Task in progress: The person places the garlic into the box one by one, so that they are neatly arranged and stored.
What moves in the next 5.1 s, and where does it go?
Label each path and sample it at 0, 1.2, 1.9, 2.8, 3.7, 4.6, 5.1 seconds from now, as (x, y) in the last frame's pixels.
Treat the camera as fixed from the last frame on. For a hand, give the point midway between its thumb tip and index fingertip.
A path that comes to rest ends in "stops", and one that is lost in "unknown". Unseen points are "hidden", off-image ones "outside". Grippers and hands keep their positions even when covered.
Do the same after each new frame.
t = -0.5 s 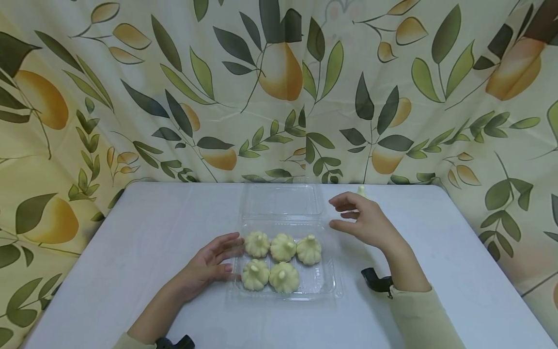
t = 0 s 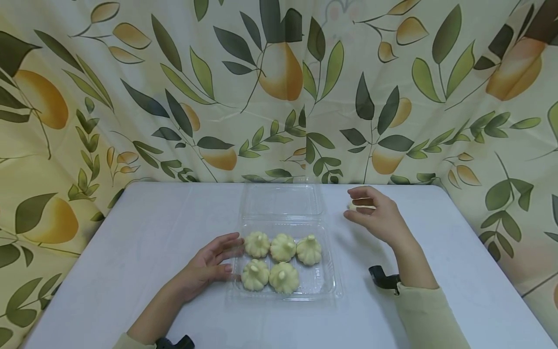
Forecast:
right hand: (356, 203) (370, 199) (372, 199) (374, 200) (374, 199) (370, 200) (368, 201)

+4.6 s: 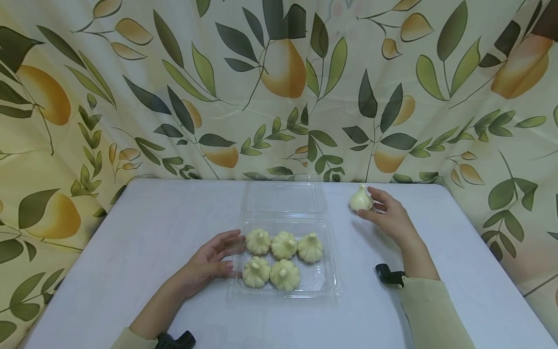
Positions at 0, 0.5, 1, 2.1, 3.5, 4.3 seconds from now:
white garlic bulb: (361, 200) (360, 201) (352, 205) (338, 214) (341, 218) (342, 213)
right hand: (372, 199) (370, 200) (366, 206) (350, 210) stops

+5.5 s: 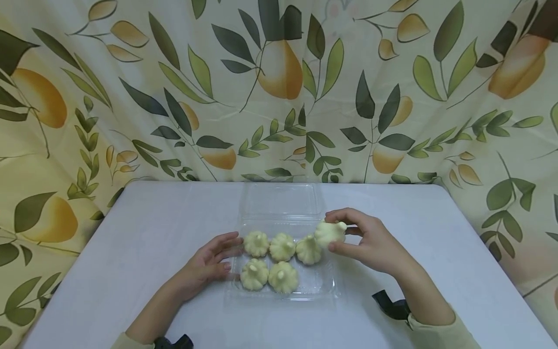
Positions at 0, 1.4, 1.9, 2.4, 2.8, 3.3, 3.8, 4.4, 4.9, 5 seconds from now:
white garlic bulb: (330, 235) (318, 250) (311, 262) (310, 271) (310, 273) (309, 275) stops
right hand: (336, 232) (323, 248) (317, 260) (317, 270) (316, 273) (315, 276) (315, 278) (320, 279) (322, 267) (322, 268)

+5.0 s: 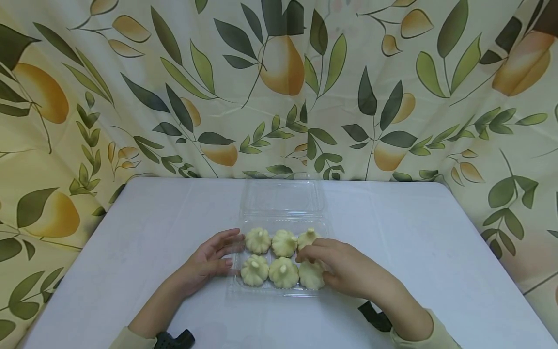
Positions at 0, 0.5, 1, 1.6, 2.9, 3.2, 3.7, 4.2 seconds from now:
right hand: (323, 265) (324, 268) (341, 231) (365, 191) (332, 189) (332, 189) (333, 185) (335, 181)

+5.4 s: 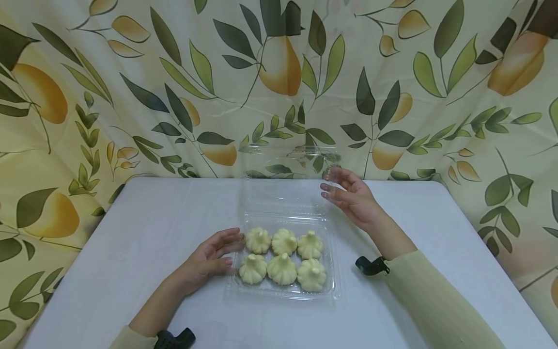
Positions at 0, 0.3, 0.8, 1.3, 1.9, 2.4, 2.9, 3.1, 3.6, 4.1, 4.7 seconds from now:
right hand: (339, 181) (339, 182) (341, 192) (343, 202) (342, 219) (344, 228) (340, 238) (339, 240) (338, 242) (352, 247) (344, 269)

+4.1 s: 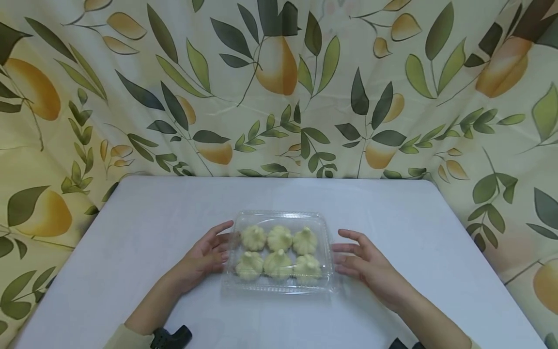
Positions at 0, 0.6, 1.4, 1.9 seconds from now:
clear plastic clamshell box: (279, 252) (281, 243) (282, 238) hidden
left hand: (242, 238) (242, 234) (245, 265) unknown
right hand: (346, 244) (338, 265) (340, 267) unknown

